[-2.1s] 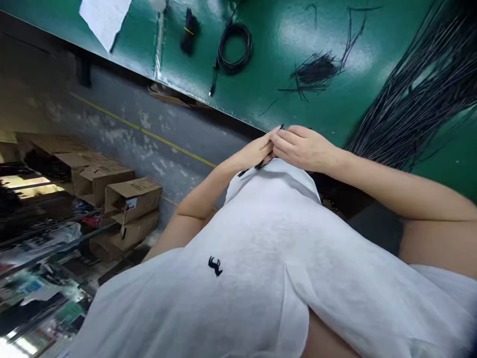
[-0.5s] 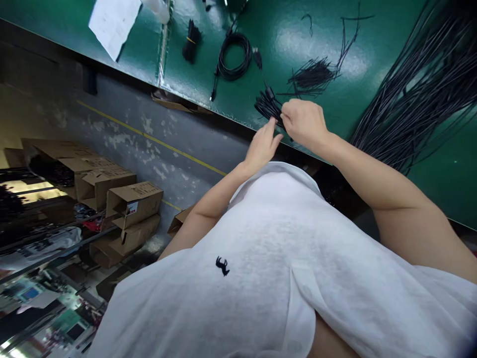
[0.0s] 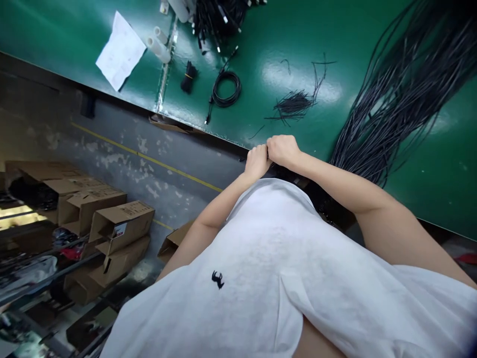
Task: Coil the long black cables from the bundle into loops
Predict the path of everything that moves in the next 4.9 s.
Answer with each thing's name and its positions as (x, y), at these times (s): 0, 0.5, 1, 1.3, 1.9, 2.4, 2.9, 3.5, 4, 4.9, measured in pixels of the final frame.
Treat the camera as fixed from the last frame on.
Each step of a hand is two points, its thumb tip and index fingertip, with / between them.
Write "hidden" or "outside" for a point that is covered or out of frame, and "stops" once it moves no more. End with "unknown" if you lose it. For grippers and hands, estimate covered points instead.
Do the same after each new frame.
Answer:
black cable with plugs: (267, 155) (264, 152) (268, 144) (262, 163) (272, 136) (273, 141) (262, 134) (231, 91) (220, 89) (213, 81)
left hand: (270, 157)/(270, 153) (258, 158)/(260, 154) (284, 167)/(289, 160) (263, 166)/(261, 163) (266, 146)/(273, 148) (269, 157)/(266, 146) (265, 145)/(270, 144) (225, 90)/(229, 98) (211, 92)/(210, 90) (306, 200)/(322, 188)
right hand: (272, 148)/(272, 150) (263, 159)/(263, 161) (272, 138)/(269, 140) (265, 169)/(268, 170) (276, 148)/(276, 153) (283, 150)/(281, 155) (266, 140)/(272, 145) (275, 132)/(276, 142) (269, 159)/(269, 167) (370, 146)/(354, 156)

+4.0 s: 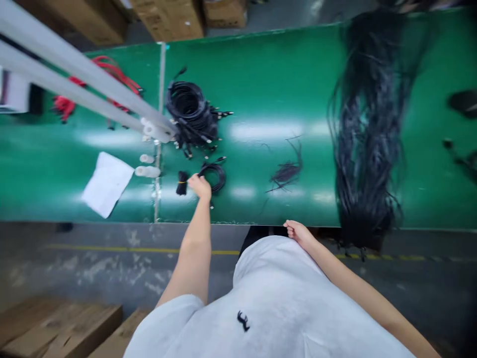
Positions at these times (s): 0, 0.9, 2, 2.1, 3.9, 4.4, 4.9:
black cable with plugs: hidden (383, 203) (367, 232) (381, 243) (398, 243) (284, 242) (310, 268)
left hand: (202, 179)/(200, 177) (345, 259)/(350, 236) (336, 238)/(333, 236) (340, 248)/(336, 237) (295, 262)/(293, 264) (251, 264)/(265, 266) (308, 296)/(311, 296)
right hand: (283, 221)/(285, 227) (383, 201)/(372, 209) (369, 243)/(363, 244) (388, 254)/(383, 261) outside (317, 248)/(313, 245) (318, 253)/(314, 248)

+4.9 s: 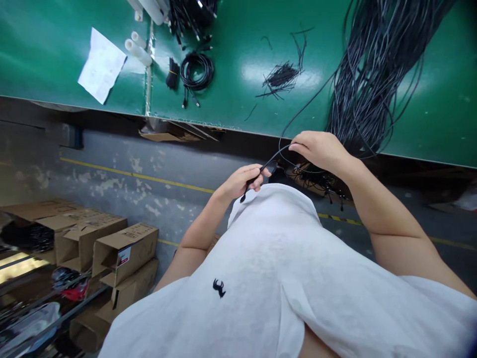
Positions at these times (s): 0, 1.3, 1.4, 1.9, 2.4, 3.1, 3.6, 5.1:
black cable with plugs: (276, 156) (201, 129) (205, 110) (275, 137) (247, 112) (280, 127) (277, 140) (237, 124)
left hand: (265, 169)/(269, 176) (134, 118)/(143, 112) (153, 114)/(165, 111) (267, 142)/(274, 154) (211, 102)/(219, 86) (295, 134)/(291, 164) (282, 135)/(285, 165) (203, 105)/(218, 91)
right hand: (288, 146)/(287, 150) (352, 126)/(351, 126) (342, 133)/(345, 136) (301, 116)/(299, 126) (320, 154)/(317, 161) (321, 135)/(295, 135) (268, 131)/(264, 137) (312, 128)/(312, 138)

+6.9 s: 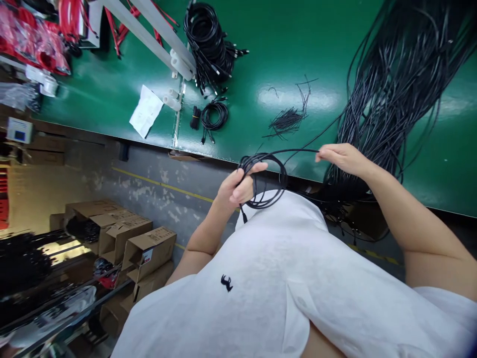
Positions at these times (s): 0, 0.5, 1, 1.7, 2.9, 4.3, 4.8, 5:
black cable with plugs: (263, 179) (258, 178) (263, 181) (236, 170) (265, 190) (227, 179) (233, 175) (250, 178)
black twist tie: (257, 151) (257, 151) (257, 151) (257, 151) (257, 151) (263, 155) (271, 170) (255, 184)
left hand: (247, 164)/(262, 169) (228, 164)/(243, 158) (268, 186)/(277, 190) (222, 156)/(231, 146) (260, 178)/(257, 180) (214, 175)/(221, 183) (228, 175)/(238, 177) (239, 176)/(246, 182)
right hand: (316, 157)/(316, 167) (330, 159)/(328, 166) (282, 177)/(289, 181) (332, 182)/(334, 184) (272, 177)/(277, 182) (270, 154)/(270, 154) (267, 171)/(267, 172) (256, 184)/(257, 186)

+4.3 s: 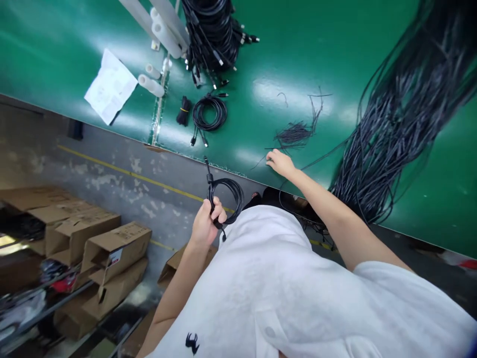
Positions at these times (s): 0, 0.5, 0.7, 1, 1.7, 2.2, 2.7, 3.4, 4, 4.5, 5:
black cable with plugs: (226, 200) (228, 196) (247, 201) (240, 207) (238, 229) (240, 229) (235, 180) (263, 167) (250, 209) (254, 184) (253, 162)
black twist tie: (259, 162) (270, 184) (255, 203) (247, 197) hidden hidden hidden hidden hidden hidden hidden
left hand: (211, 196)/(219, 204) (229, 199)/(238, 197) (243, 202)/(247, 205) (241, 195)/(244, 200) (255, 210)/(249, 215) (254, 216)/(253, 213) (245, 180)/(242, 164) (265, 182)/(267, 180) (255, 192)/(260, 187) (256, 175)/(254, 177) (260, 165)/(262, 167)
right hand: (268, 163)/(267, 162) (266, 186)/(265, 185) (257, 205)/(257, 204) (248, 196)/(247, 196) (250, 213)/(253, 210) (256, 205)/(262, 204) (248, 170)/(250, 169) (259, 174)/(259, 169) (256, 191)/(258, 190) (258, 171)/(259, 170) (261, 172)/(261, 178)

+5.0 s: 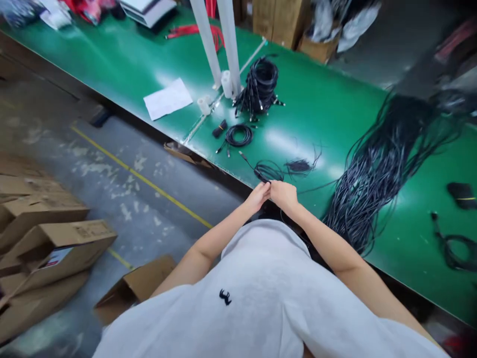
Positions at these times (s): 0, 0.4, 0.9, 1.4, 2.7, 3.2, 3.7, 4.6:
black cable with plugs: (268, 174) (282, 170) (243, 140) (242, 141) (247, 138) stops
black cable with plugs: hidden hidden hidden hidden (283, 234) (439, 288) (341, 253) (278, 256)
left hand: (269, 182)/(271, 184) (276, 185)/(275, 185) (232, 138)/(236, 138) (231, 139)/(229, 135) (289, 235)/(285, 233) (310, 290)/(319, 269) (249, 241)/(246, 244) (272, 264)/(275, 265)
right hand: (269, 187)/(267, 193) (268, 191)/(272, 199) (286, 203)/(287, 210) (271, 214)/(270, 220) (282, 244)/(283, 244) outside/(414, 357) unknown

